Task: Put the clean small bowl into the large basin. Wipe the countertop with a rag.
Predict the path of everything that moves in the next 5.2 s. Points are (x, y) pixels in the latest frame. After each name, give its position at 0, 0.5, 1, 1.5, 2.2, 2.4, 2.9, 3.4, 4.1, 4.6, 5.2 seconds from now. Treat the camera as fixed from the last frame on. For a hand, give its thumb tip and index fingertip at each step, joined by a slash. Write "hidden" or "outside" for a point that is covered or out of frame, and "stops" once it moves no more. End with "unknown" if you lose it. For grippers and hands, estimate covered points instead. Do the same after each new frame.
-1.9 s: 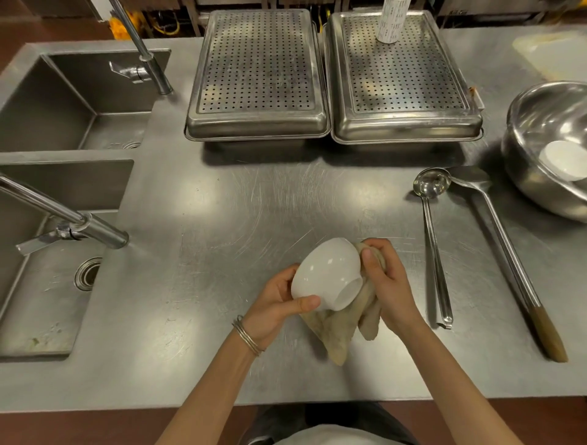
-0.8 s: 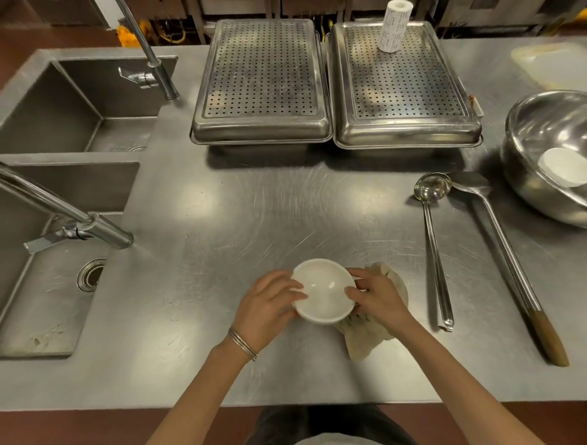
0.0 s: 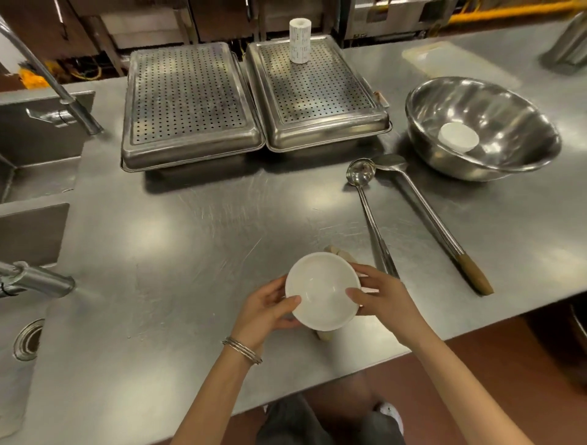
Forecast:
small white bowl: (322, 291) (510, 305) outside (538, 130) (465, 130) (459, 135) (457, 135) (462, 133) stops
beige rag: (339, 253) (339, 253) (339, 253) (339, 253) (339, 253) (339, 253) (339, 253) (339, 253) (339, 253) (339, 253) (302, 252)
left hand: (299, 299)/(297, 274) (471, 306)/(468, 290) (515, 245)/(488, 220) (518, 161)/(484, 161) (498, 167)/(483, 163) (497, 167)/(482, 163) (496, 168)/(479, 165) (498, 196)/(480, 182) (401, 318)/(385, 290) (312, 332)/(295, 313) (250, 309)/(243, 288)
right hand: (346, 290)/(343, 263) (539, 305)/(538, 279) outside (564, 128)/(555, 119) (484, 129)/(481, 125) (479, 133)/(475, 130) (474, 129)/(471, 131) (535, 150)/(525, 139) (459, 285)/(442, 259) (348, 293)/(328, 266) (292, 260)/(301, 252)

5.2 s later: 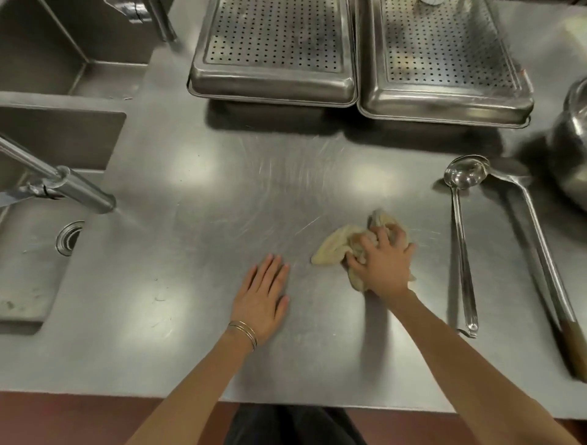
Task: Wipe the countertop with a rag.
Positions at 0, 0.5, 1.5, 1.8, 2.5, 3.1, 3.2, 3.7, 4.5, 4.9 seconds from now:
beige rag: (363, 250) (372, 308) (406, 353) (423, 269) (370, 290) (272, 321) (260, 351) (215, 356) (172, 297) (174, 330)
left hand: (285, 294)/(283, 267) (286, 294)/(282, 266) (316, 312)/(307, 285) (318, 312)/(308, 284) (296, 317)/(291, 290) (154, 353)/(162, 322) (156, 355)/(164, 322) (152, 359)/(163, 326) (50, 364)/(46, 332) (66, 327)/(66, 293)
right hand: (348, 255)/(360, 248) (353, 312)/(373, 286) (381, 355)/(402, 350) (404, 262)/(420, 248) (345, 287)/(358, 277) (240, 326)/(253, 304) (226, 365)/(235, 345) (180, 368)/(178, 344) (138, 301)/(143, 286) (142, 347)/(140, 327)

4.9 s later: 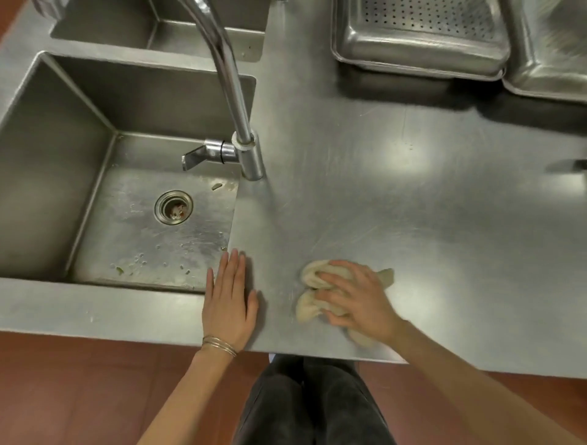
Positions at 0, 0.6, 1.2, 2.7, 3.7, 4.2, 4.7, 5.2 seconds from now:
beige rag: (336, 295) (435, 193) (429, 131) (395, 158) (273, 331) (343, 317) (403, 279) (467, 198)
left hand: (253, 287)/(241, 255) (316, 214)/(298, 189) (320, 212)/(298, 189) (309, 225)/(287, 202) (290, 234)/(289, 207) (296, 233)/(291, 209) (343, 245)/(340, 221) (371, 199)/(360, 175)
right hand: (319, 310)/(315, 291) (424, 182)/(430, 165) (421, 114)/(433, 105) (375, 152)/(377, 136) (262, 372)/(257, 347) (330, 331)/(331, 311) (390, 278)/(398, 257) (463, 177)/(476, 175)

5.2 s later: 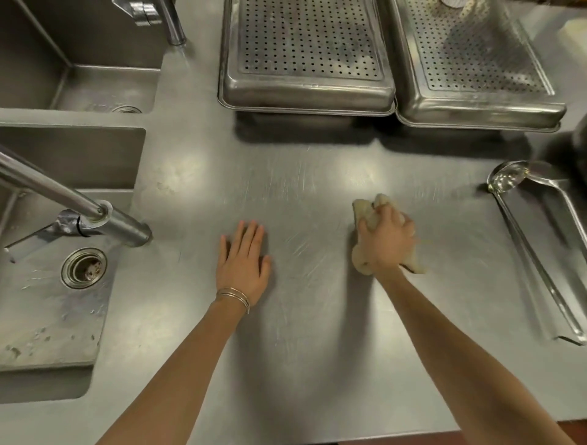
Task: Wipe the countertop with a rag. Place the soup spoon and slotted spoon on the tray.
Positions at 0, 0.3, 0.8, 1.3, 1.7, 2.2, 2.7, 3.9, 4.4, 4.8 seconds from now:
beige rag: (378, 234) (340, 217) (276, 186) (294, 173) stops
steel ladle: (529, 250) (529, 250) (529, 250) (529, 250) (529, 250) (529, 250) (529, 250) (553, 245) (535, 244) (555, 253)
steel spatula with wooden handle: (571, 209) (571, 209) (571, 209) (571, 209) (571, 209) (571, 209) (571, 209) outside outside outside
left hand: (265, 254)/(258, 226) (268, 252)/(258, 224) (268, 253)/(258, 224) (268, 251)/(259, 224) (312, 289)/(307, 250) outside/(475, 394) outside (559, 297)/(541, 263) (530, 286)/(510, 261) (541, 309)/(525, 283)
right hand: (364, 217)/(380, 212) (324, 215)/(326, 199) (261, 188)/(261, 168) (307, 208)/(306, 181) (423, 314)/(424, 283) outside outside outside outside outside

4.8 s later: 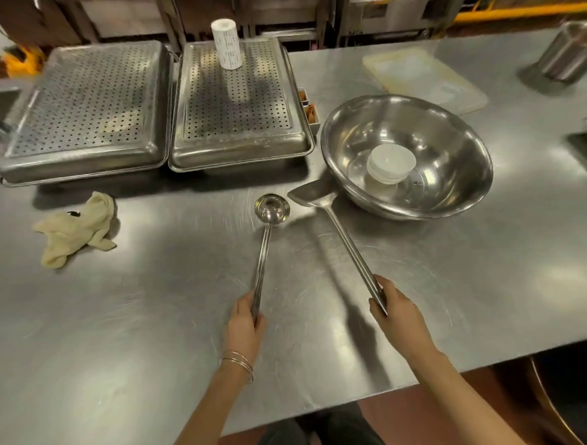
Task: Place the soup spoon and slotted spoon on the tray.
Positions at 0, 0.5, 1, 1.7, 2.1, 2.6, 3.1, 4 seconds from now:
steel ladle: (262, 261) (308, 229) (494, 276) outside outside outside outside outside
steel spatula with wooden handle: (362, 266) (455, 290) outside outside outside outside outside outside
left hand: (258, 314)/(251, 292) (283, 297)/(283, 281) (467, 333)/(479, 322) outside outside outside outside outside
right hand: (372, 300)/(372, 276) (443, 338)/(455, 316) outside outside outside outside outside outside

